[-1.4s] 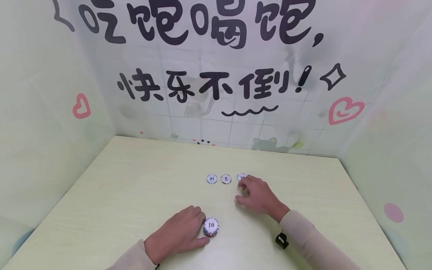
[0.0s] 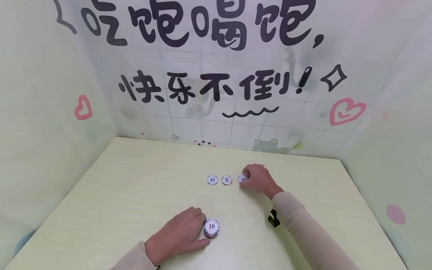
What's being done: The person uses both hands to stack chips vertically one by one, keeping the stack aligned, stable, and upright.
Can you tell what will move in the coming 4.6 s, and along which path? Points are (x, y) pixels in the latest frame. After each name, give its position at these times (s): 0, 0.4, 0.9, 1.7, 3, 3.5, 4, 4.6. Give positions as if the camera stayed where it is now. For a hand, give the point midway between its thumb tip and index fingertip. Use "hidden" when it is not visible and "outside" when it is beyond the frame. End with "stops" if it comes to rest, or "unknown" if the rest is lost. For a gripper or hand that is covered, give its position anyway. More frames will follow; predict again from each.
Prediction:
white and blue 10 poker chip: (243, 179) (245, 179) (245, 182) (246, 185) (240, 193) (238, 196) (235, 200) (232, 204)
right hand: (237, 179) (239, 181) (239, 184) (239, 186) (232, 194) (230, 197) (228, 201) (225, 206)

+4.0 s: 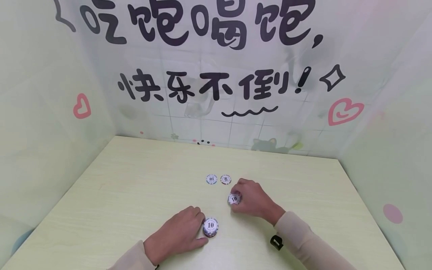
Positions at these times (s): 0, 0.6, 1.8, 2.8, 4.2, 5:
white and blue 10 poker chip: (234, 199) (231, 203) (214, 222) (211, 224) stops
left hand: (198, 230) (198, 230) (198, 232) (196, 232) (205, 176) (202, 181)
right hand: (227, 200) (224, 205) (207, 223) (207, 229) stops

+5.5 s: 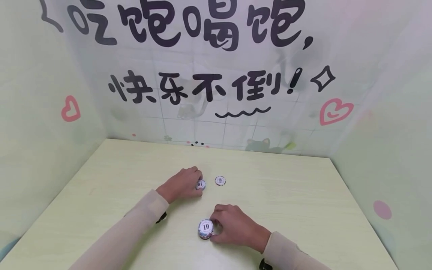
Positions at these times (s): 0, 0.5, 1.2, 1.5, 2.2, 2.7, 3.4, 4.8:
white and blue 10 poker chip: (200, 184) (196, 189) (197, 196) (197, 199) (197, 206) (197, 211) (200, 217) (205, 225)
left hand: (194, 186) (190, 191) (191, 198) (191, 200) (191, 209) (192, 213) (195, 220) (196, 229)

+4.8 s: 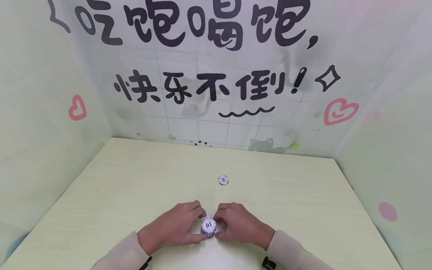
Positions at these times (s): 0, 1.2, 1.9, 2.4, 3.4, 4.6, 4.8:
white poker chip with dark edge marks: (223, 180) (223, 179) (224, 180) (228, 183) (231, 193) (229, 201) (227, 202)
right hand: (209, 228) (218, 180) (219, 182) (223, 185) (225, 195) (223, 202) (222, 204)

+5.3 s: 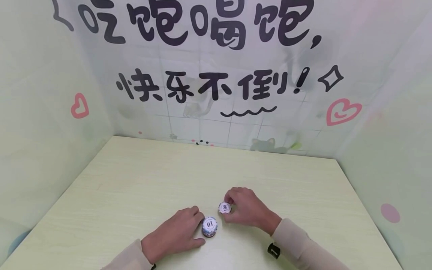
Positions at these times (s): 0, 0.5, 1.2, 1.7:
white poker chip with dark edge marks: (225, 208) (222, 210) (217, 214) (211, 220)
right hand: (220, 209) (217, 212) (212, 215) (207, 221)

